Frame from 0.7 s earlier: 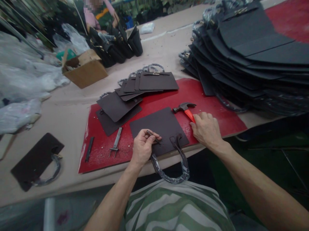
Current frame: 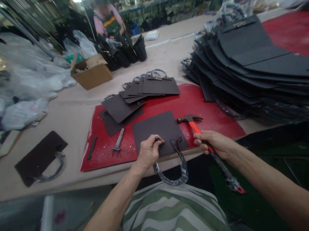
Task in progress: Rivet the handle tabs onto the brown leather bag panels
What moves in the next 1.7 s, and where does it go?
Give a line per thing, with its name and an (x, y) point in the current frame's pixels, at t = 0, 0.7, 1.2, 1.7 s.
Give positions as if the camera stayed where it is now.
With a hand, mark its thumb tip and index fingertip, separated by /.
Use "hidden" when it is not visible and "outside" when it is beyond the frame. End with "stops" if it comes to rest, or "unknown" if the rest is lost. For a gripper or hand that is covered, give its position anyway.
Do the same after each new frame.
claw hammer with orange and black handle: (203, 138) (205, 141) (196, 135) (190, 121)
thin round metal punch: (158, 139) (162, 141) (161, 143) (143, 132)
left hand: (159, 142)/(164, 143) (161, 144)/(165, 145) (161, 144)/(165, 144) (144, 129)/(147, 132)
right hand: (194, 135)/(197, 137) (203, 147)/(207, 157) (193, 140)/(201, 149) unknown

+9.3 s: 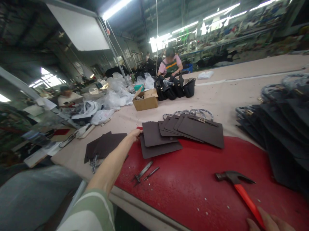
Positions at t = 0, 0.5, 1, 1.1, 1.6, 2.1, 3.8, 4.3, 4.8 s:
flat black metal punch: hidden (119, 167) (119, 167) (119, 167) (119, 167) (119, 167) hidden (123, 164) (146, 185)
brown leather panel with handle and straps: (155, 133) (146, 142) (131, 156) (126, 161) (179, 200) (197, 200) (216, 200) (205, 191) (214, 211)

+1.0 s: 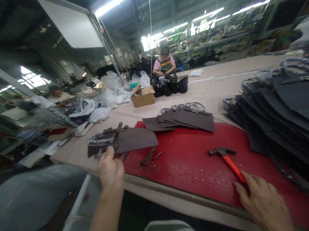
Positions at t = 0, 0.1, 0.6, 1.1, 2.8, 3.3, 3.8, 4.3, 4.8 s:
flat black metal punch: (126, 157) (126, 157) (126, 157) (126, 157) hidden (130, 152) (156, 160) (183, 175) (179, 175)
brown leather panel with handle and straps: (139, 142) (135, 145) (182, 169) (196, 172) (210, 169) (202, 165) (209, 177) (211, 179) (212, 180)
right hand: (238, 181)/(239, 175) (238, 182)/(240, 175) (198, 188)/(188, 186) (210, 184)/(214, 190) unknown

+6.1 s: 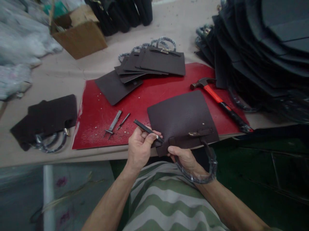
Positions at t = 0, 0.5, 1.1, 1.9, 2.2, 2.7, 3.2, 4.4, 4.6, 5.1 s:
flat black metal punch: (147, 130) (146, 133) (146, 132) (145, 131) (145, 134) (149, 129) (100, 111) (98, 118) stops
silver two-pronged punch: (115, 122) (115, 122) (115, 122) (115, 122) (115, 122) (115, 122) (115, 122) (132, 126) (139, 125) (140, 132)
left hand: (156, 132)/(152, 131) (156, 134)/(151, 133) (155, 133)/(150, 132) (153, 133)/(151, 132) (153, 135)/(151, 134) (157, 131)/(155, 130) (110, 115)/(109, 115) (135, 125)/(131, 123) (144, 126)/(139, 121) (147, 134)/(144, 130)
right hand: (168, 148)/(167, 150) (169, 149)/(169, 154) (167, 148)/(168, 155) (167, 148)/(168, 155) (167, 149)/(168, 154) (167, 144)/(168, 150) (166, 139)/(169, 145) (166, 143)/(167, 150) stops

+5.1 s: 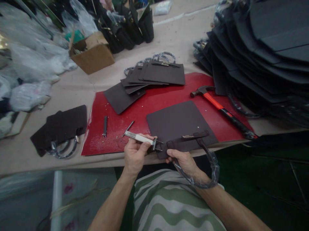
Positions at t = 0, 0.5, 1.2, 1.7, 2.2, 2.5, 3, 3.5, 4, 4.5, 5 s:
claw hammer with orange and black handle: (221, 109) (221, 109) (221, 109) (221, 109) (221, 109) (221, 109) (221, 109) (227, 109) (230, 113) hidden (224, 124)
silver two-pronged punch: (142, 139) (143, 138) (147, 138) (146, 136) (150, 138) (152, 126) (157, 132) (159, 133) stops
brown leather panel with handle and straps: (181, 126) (182, 126) (182, 125) (180, 128) (180, 127) (180, 118) (178, 122) stops
left hand: (149, 141)/(147, 137) (151, 141)/(150, 137) (156, 142)/(155, 136) (156, 139)/(155, 136) (159, 143)/(158, 138) (158, 131)/(159, 127) (162, 136)/(163, 134) stops
right hand: (168, 150)/(169, 158) (167, 150)/(168, 158) (168, 150)/(169, 156) (169, 150)/(169, 156) (169, 146)/(170, 156) (169, 139)/(166, 146) (182, 158)/(180, 161) (227, 117)/(228, 113) (223, 116)/(227, 127) (261, 147)/(253, 157) (221, 126)/(225, 133)

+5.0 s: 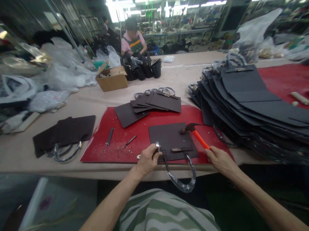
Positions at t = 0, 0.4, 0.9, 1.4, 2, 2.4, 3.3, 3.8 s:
silver two-pronged punch: (158, 147) (154, 151) (152, 146) (150, 142) (161, 141) (161, 141) (159, 144) (166, 140)
left hand: (159, 152)/(161, 150) (158, 153)/(158, 151) (157, 150)/(158, 147) (156, 146)/(156, 145) (165, 145)/(167, 143) (165, 145)/(167, 143) (166, 148)/(166, 147) (173, 145)/(173, 144)
right hand: (206, 149)/(209, 156) (189, 155)/(194, 150) (190, 152)/(188, 143) (193, 145)/(193, 151) (188, 153)/(184, 154) (193, 158)/(188, 152) (187, 159)/(184, 164) (186, 166)/(187, 175)

